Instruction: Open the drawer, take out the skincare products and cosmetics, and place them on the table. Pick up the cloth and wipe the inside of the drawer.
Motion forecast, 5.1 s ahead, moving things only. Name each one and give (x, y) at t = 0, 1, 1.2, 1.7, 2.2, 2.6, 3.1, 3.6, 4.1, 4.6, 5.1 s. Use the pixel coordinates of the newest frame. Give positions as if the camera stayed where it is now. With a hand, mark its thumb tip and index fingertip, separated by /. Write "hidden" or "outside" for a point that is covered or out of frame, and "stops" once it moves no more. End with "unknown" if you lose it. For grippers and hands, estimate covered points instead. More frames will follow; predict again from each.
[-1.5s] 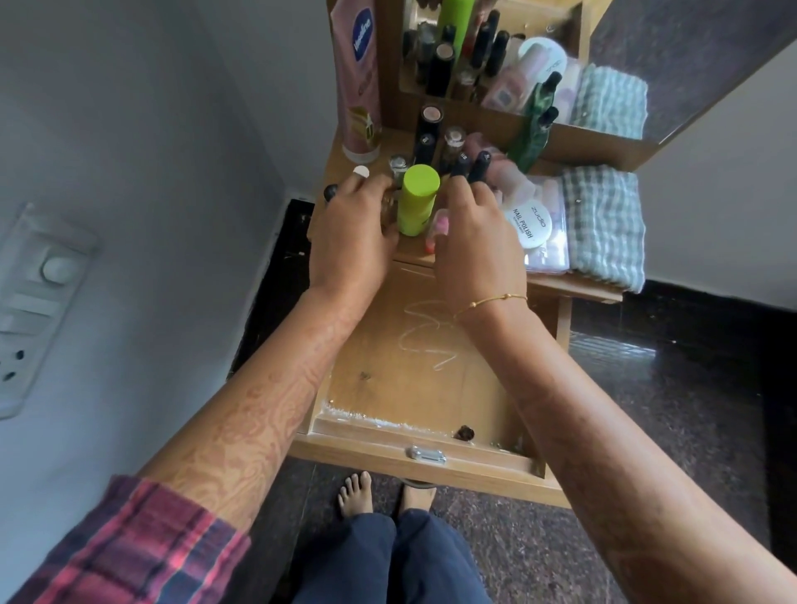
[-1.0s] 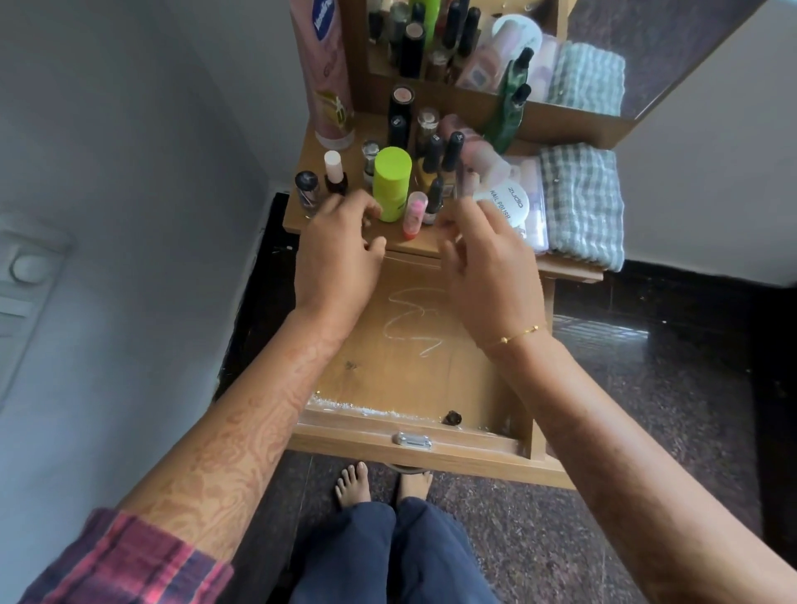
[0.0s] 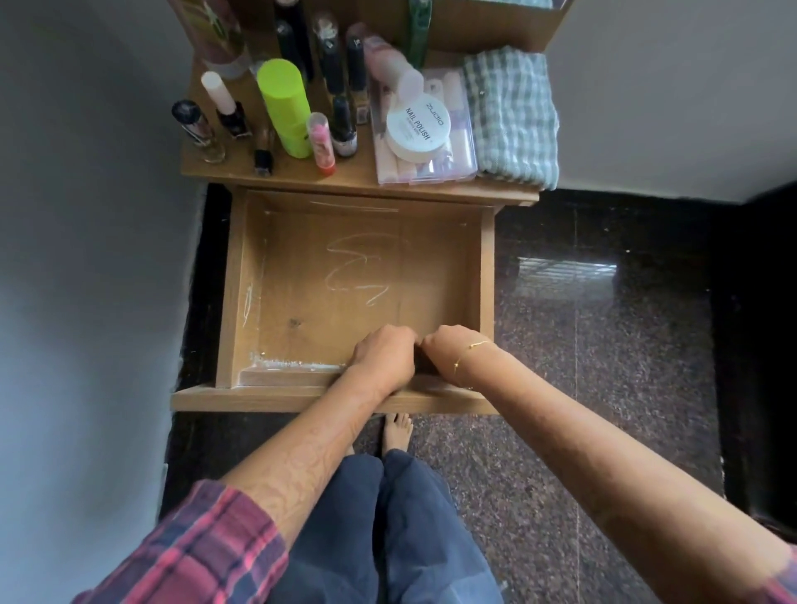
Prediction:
green and white checked cloth: (512, 116) (512, 116) (512, 116) (512, 116) (556, 93) (544, 200) (406, 242) (370, 239) (348, 239) (262, 332) (277, 348)
left hand: (404, 356)/(417, 350) (390, 227)/(394, 228) (407, 210)/(411, 212) (491, 189)/(498, 194) (537, 166)/(533, 107) (537, 217)/(530, 191) (340, 273)/(358, 247) (263, 280)/(290, 263) (246, 291)/(233, 226) (234, 278)/(232, 232) (231, 268)/(229, 234)
right hand: (440, 349)/(433, 351) (473, 80)/(454, 61) (476, 59)/(444, 23) (528, 156)/(506, 135) (623, 112)/(610, 96) (559, 214)/(559, 195) (387, 307)/(387, 267) (334, 271)/(342, 231) (347, 272)/(344, 217) (252, 336)/(254, 312) (250, 317)/(261, 318)

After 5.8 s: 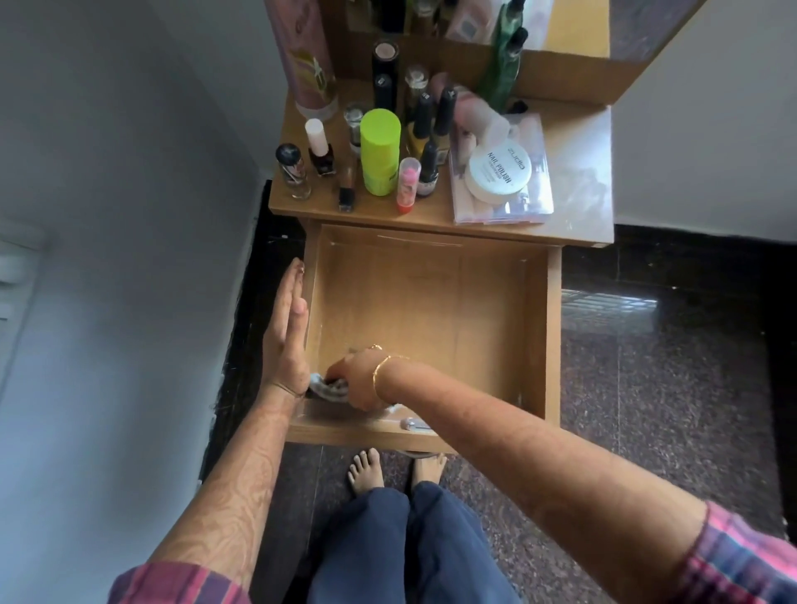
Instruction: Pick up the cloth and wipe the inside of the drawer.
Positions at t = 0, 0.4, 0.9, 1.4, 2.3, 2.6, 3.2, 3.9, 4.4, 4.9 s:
green and white checked cloth: (331, 389) (409, 396) (382, 393) (377, 348) (344, 248) (340, 256) (337, 301) (456, 388) (445, 384) (525, 346)
left hand: (302, 291)/(300, 260) (304, 293)/(299, 261) (299, 292)/(296, 259) (287, 283)/(294, 259) (313, 308)/(299, 256) (313, 310)/(300, 258) (304, 309)/(298, 261) (311, 316)/(302, 260) (377, 353)/(400, 325) (378, 355)/(400, 328)
right hand: (357, 390)/(330, 380) (426, 399)/(409, 392) (372, 387)/(385, 383) (347, 330)/(361, 338) (352, 274)/(346, 248) (332, 279)/(342, 272) (337, 323)/(331, 293) (449, 381)/(435, 385) (473, 389)/(437, 386) (508, 393)/(501, 383)

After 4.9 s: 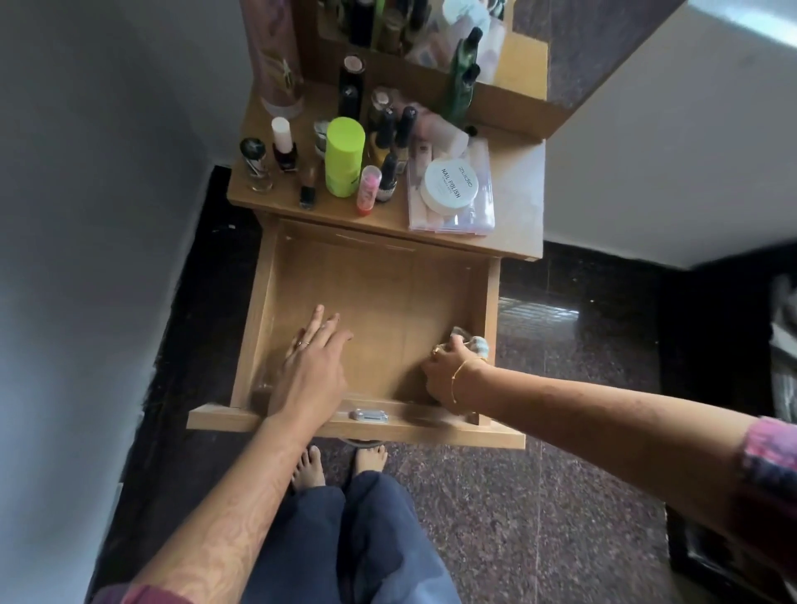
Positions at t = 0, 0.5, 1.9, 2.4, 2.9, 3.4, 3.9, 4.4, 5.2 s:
green and white checked cloth: (466, 345) (448, 358) hidden hidden (326, 256) (316, 260) (298, 290) (312, 289) (442, 291)
left hand: (330, 349)/(352, 324) (330, 353)/(357, 332) (308, 330)/(315, 298) (291, 326)/(294, 293) (280, 332)/(281, 298) (301, 334)/(308, 299) (273, 337)/(261, 298) (291, 333)/(290, 301) (364, 336)/(365, 300)
right hand: (448, 388)/(443, 379) (433, 352)/(431, 345) unknown

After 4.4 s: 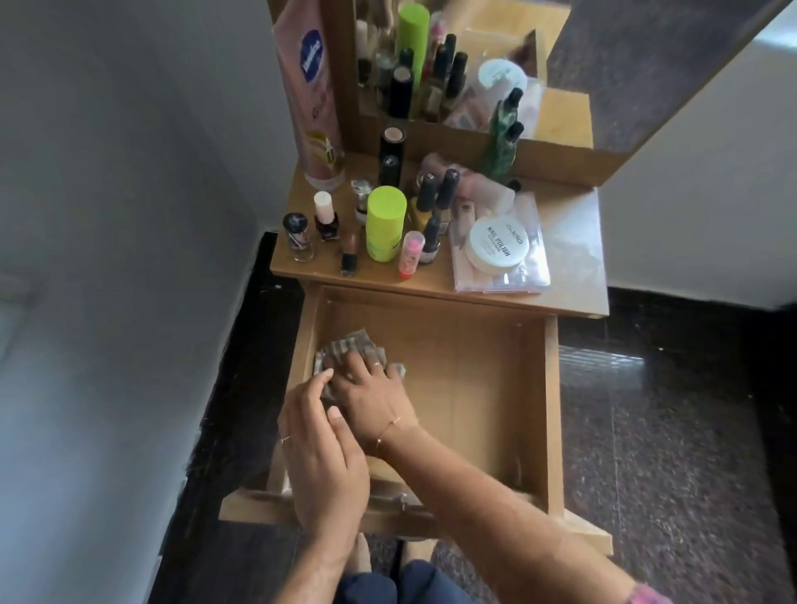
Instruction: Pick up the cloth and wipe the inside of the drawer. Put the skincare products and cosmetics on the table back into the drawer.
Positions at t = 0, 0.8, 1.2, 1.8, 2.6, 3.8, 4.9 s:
green and white checked cloth: (352, 355) (488, 352) (454, 354) (466, 373) (318, 458) (356, 404) (633, 246)
left hand: (330, 409)/(329, 373) (408, 405)/(408, 364) (401, 413)/(406, 361) (400, 404)/(405, 364) (277, 428)/(275, 384) (261, 416)/(271, 373) (634, 270)/(624, 227)
right hand: (330, 402)/(327, 360) (461, 379)/(504, 344) (468, 330)/(499, 323) (471, 386)/(493, 394) (309, 458)/(305, 455) (361, 393)/(353, 395) (645, 216)/(662, 213)

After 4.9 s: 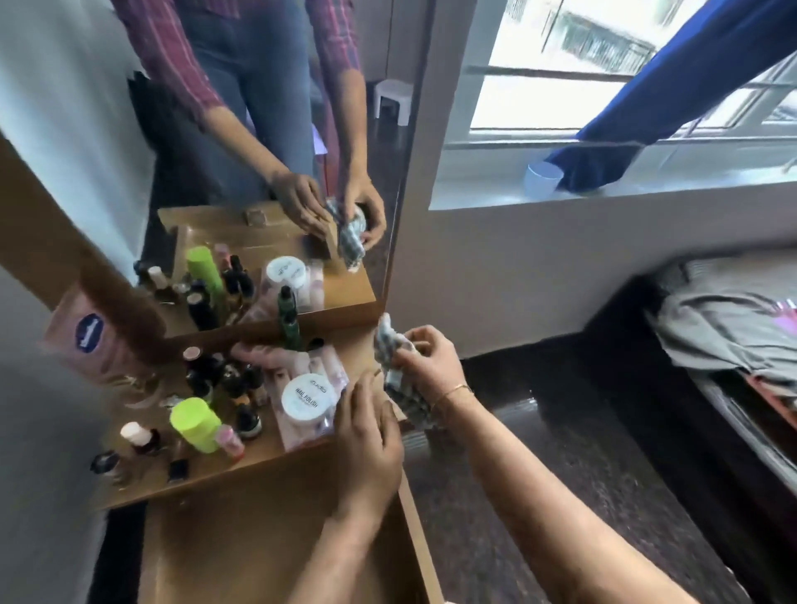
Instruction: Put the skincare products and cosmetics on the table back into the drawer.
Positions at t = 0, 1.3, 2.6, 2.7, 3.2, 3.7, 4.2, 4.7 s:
green and white checked cloth: (401, 367) (386, 351) stops
green nail polish with black cap: hidden hidden (194, 368) (183, 360) (150, 545) (174, 538) (174, 517) (172, 512)
pair of yellow and beige nail polishes with black caps: (245, 384) (245, 384) (229, 371) (225, 355) (214, 517) (209, 521) (205, 514) (204, 505)
left hand: (384, 400)/(375, 367) (251, 412)/(250, 381) (180, 353)/(189, 341) (175, 343)/(181, 325) (144, 560)/(156, 518) (174, 548)/(186, 513) (176, 533)/(177, 505) (184, 551)/(194, 529)
right hand: (388, 354)/(397, 348) (293, 356)/(283, 349) (235, 365)/(218, 361) (234, 343)/(207, 335) (221, 498)/(201, 489) (226, 514)/(218, 506) (224, 521)/(221, 504) (240, 515)/(243, 505)

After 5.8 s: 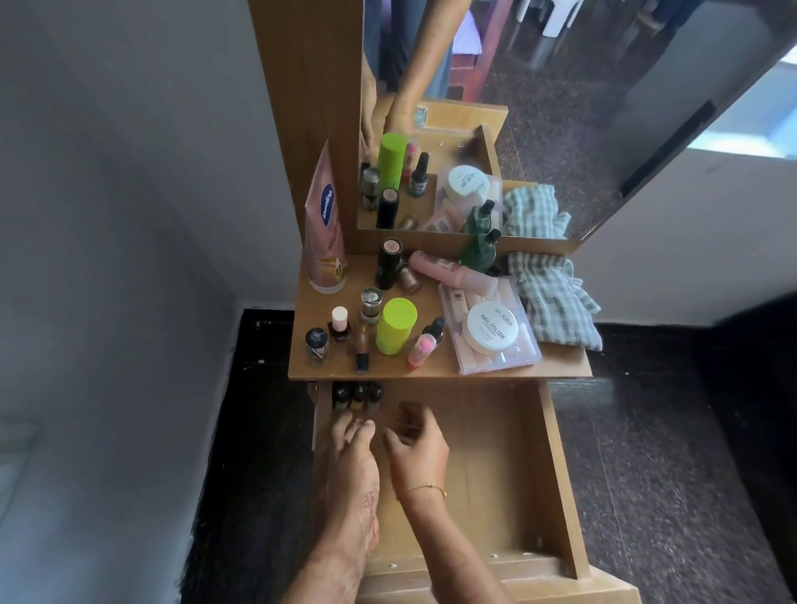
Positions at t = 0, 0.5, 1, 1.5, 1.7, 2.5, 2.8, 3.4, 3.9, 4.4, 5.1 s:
silver glitter nail polish: (371, 305) (371, 305) (371, 305) (371, 305) (371, 305) (371, 305) (373, 299) (359, 281) (386, 403) (389, 457) (390, 422)
rose-gold nail polish with metallic cap: (410, 278) (410, 278) (410, 278) (410, 278) (410, 278) (410, 278) (397, 269) (420, 252) (465, 336) (433, 439) (412, 405)
black makeup stick with pinkish top: (389, 264) (389, 264) (389, 264) (389, 264) (380, 258) (373, 277) stops
left hand: (368, 422)/(359, 405) (401, 392)/(408, 371) (432, 329)/(430, 307) (343, 265)/(350, 247) (333, 305)/(342, 280) (374, 288)/(382, 265) (373, 299)/(394, 279) (363, 281)/(375, 243) (379, 416)/(387, 363) (382, 467)/(391, 429) (393, 426)/(393, 404)
right hand: (384, 431)/(396, 408) (432, 406)/(432, 397) (467, 328)/(450, 304) (418, 263)/(401, 231) (400, 267)/(382, 228) (427, 253)/(406, 252) (405, 259)/(381, 242) (430, 265)/(419, 226) (481, 346)/(443, 310) (433, 456)/(423, 443) (414, 413)/(410, 393)

